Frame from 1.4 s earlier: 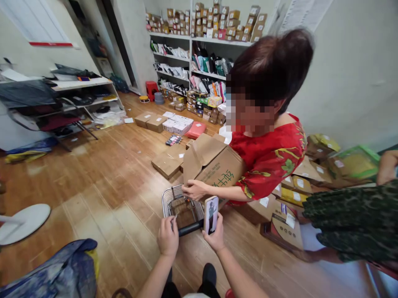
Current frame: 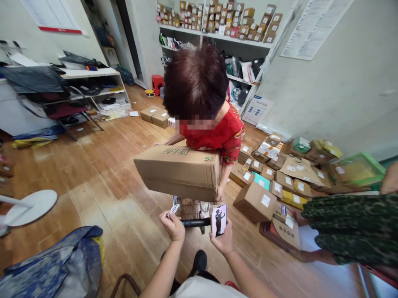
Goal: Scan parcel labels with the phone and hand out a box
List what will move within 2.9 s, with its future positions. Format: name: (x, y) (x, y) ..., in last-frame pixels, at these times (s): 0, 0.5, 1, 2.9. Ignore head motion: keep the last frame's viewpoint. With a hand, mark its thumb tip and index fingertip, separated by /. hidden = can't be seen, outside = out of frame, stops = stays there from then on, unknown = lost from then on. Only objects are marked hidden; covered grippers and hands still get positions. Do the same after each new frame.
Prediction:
wire shopping cart with black handle: (192, 214) (198, 215) (200, 217) (138, 199)
large cardboard milk box with green lettering: (179, 171) (179, 171) (179, 171) (152, 176)
small white paper slip: (174, 209) (180, 209) (183, 207) (129, 182)
left hand: (171, 213)/(169, 213) (179, 212)/(175, 212) (182, 207)/(178, 207) (128, 186)/(126, 182)

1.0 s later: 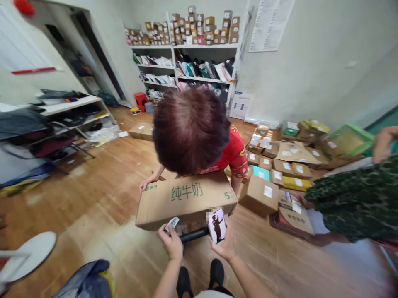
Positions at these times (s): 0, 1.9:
wire shopping cart with black handle: (192, 230) (128, 225)
large cardboard milk box with green lettering: (185, 200) (138, 197)
small white paper slip: (172, 223) (119, 209)
left hand: (170, 225)/(167, 225) (118, 213)/(116, 209)

